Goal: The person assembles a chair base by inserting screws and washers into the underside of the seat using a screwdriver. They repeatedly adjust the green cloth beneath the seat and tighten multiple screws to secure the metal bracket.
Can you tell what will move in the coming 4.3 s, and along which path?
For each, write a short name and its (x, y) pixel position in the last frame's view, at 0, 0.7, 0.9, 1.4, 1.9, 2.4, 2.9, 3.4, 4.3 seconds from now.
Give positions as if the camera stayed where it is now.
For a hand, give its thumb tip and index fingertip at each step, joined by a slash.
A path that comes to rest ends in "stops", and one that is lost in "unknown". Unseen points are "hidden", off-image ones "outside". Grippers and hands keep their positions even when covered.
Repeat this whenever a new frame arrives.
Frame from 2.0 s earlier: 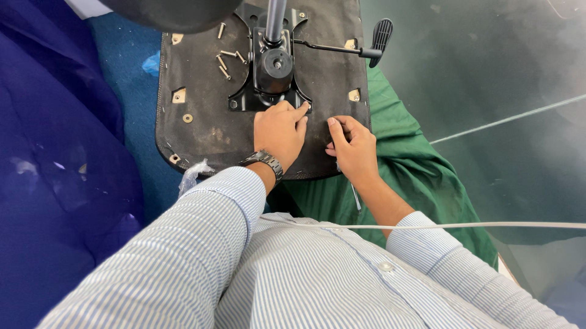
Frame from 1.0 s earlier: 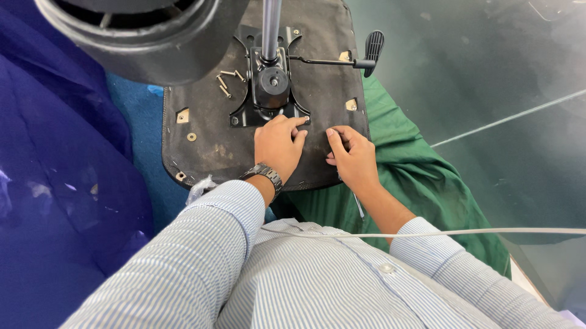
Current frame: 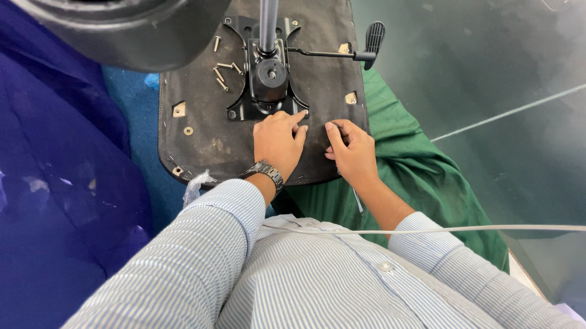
black-handled screwdriver: (353, 190) (353, 190) (353, 191) (354, 190) (358, 194) (361, 198) (368, 196) (355, 171) (334, 128)
right hand: (328, 125)/(326, 127) (329, 126)/(327, 127) (330, 126)/(327, 126) (329, 126)/(326, 126) (329, 127)/(328, 127) (330, 128)/(329, 128) (333, 126)/(318, 111) (328, 123)/(311, 108) (326, 122)/(315, 114)

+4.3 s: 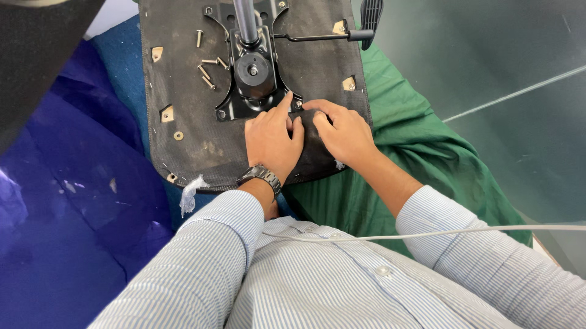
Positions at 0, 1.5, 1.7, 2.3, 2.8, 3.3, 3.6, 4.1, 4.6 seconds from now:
left hand: (298, 120)/(294, 98) (298, 114)/(293, 98) (298, 114)/(295, 99) (298, 108)/(294, 110) (296, 103)/(289, 102) (299, 104)/(293, 101) (301, 103)/(291, 104) (304, 99)/(289, 103) (297, 94)/(288, 110)

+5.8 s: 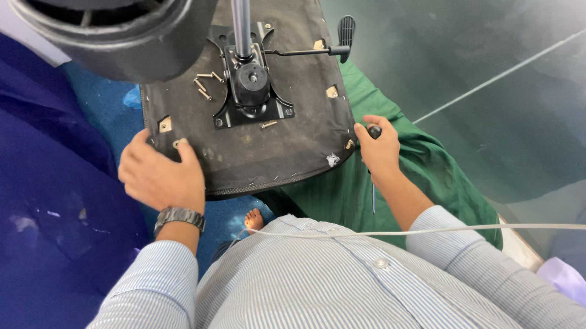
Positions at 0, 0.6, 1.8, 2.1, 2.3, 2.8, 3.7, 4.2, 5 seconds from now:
black office chair seat with metal bracket: (246, 88) (254, 88) (236, 83) (234, 85) (234, 85) (236, 91) (236, 97) (232, 101) (238, 94)
black-handled screwdriver: (374, 164) (371, 172) (343, 154) (321, 145) (324, 141) (320, 141) (293, 124) (251, 135) (251, 135)
left hand: (182, 144)/(144, 133) (175, 157)/(171, 171) (167, 127)/(112, 126) (232, 119)/(177, 84) (262, 108)/(199, 66) (261, 84)/(228, 71) (207, 138)/(175, 122) (183, 155)/(117, 191) (180, 137)/(152, 147)
right hand: (356, 127)/(363, 121) (348, 122)/(348, 136) (311, 120)/(325, 96) (283, 117)/(296, 75) (286, 124)/(298, 85) (282, 126)/(288, 89) (290, 127)/(294, 98) (324, 138)/(342, 120) (319, 131)/(332, 129)

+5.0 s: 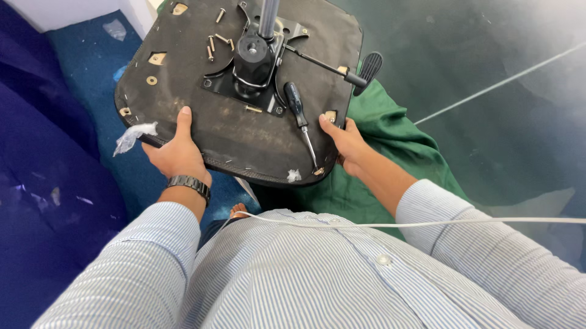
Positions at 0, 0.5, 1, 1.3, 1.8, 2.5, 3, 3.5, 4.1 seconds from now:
black office chair seat with metal bracket: (245, 75) (245, 58) (237, 61) (240, 55) (238, 51) (236, 50) (244, 56) (241, 50) (241, 50)
left hand: (187, 112)/(156, 122) (171, 63)/(140, 75) (215, 112)/(181, 119) (208, 102)/(175, 104) (196, 99)/(166, 99) (224, 130)/(196, 149) (236, 137)/(187, 151) (255, 146)/(202, 120) (291, 172)/(294, 143)
right hand: (322, 117)/(333, 118) (310, 126)/(325, 122) (301, 133)/(325, 112) (296, 135)/(329, 110) (297, 131)/(325, 116) (291, 147)/(317, 108) (292, 155)/(308, 113) (297, 162)/(314, 115) (306, 158)/(316, 125)

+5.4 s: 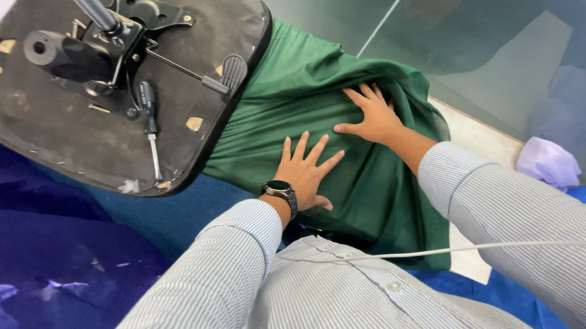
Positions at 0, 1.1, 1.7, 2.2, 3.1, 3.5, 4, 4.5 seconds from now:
black office chair seat with metal bracket: (105, 66) (105, 66) (105, 66) (105, 66) (115, 86) (123, 94) (124, 91) (115, 91)
green cloth: (343, 146) (388, 149) (375, 149) (352, 149) (326, 150) (329, 154) (337, 153) (329, 150)
left hand: (329, 210)/(342, 152) (359, 193)/(374, 133) (369, 156)/(371, 98) (319, 145)/(314, 130) (183, 127)/(214, 132) (193, 131)/(222, 141) (196, 128)/(224, 136) (194, 129)/(230, 136)
right hand: (338, 133)/(346, 89) (425, 138)/(446, 95) (368, 125)/(377, 93) (307, 106)/(314, 72) (299, 102)/(323, 57) (299, 80)/(326, 70) (327, 65)/(337, 73) (311, 74)/(333, 57)

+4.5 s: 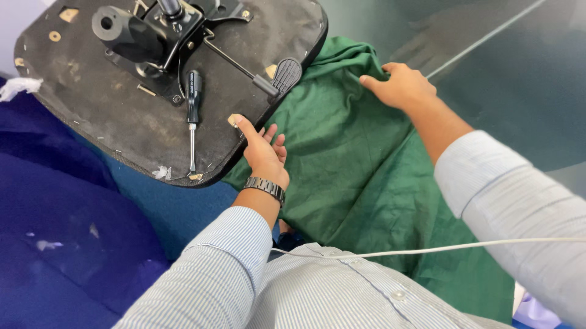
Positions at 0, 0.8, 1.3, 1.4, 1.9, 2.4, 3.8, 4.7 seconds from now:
black office chair seat with metal bracket: (168, 64) (161, 48) stops
black-handled screwdriver: (193, 119) (193, 119) (211, 103) (213, 102) (221, 101) (254, 117) (266, 108) (260, 106)
green cloth: (366, 164) (350, 183) stops
left hand: (236, 116)/(267, 129) (237, 126)/(249, 133) (213, 130)/(198, 118) (218, 135)/(202, 123) (217, 130)/(213, 126) (223, 136)/(229, 133) (248, 133)/(250, 120) (247, 134)/(253, 120)
right hand: (362, 81)/(388, 68) (286, 106)/(301, 70) (270, 118)/(269, 95) (264, 117)/(264, 97) (252, 118)/(252, 103) (268, 93)/(303, 72) (266, 98)/(267, 63) (262, 89)/(266, 46)

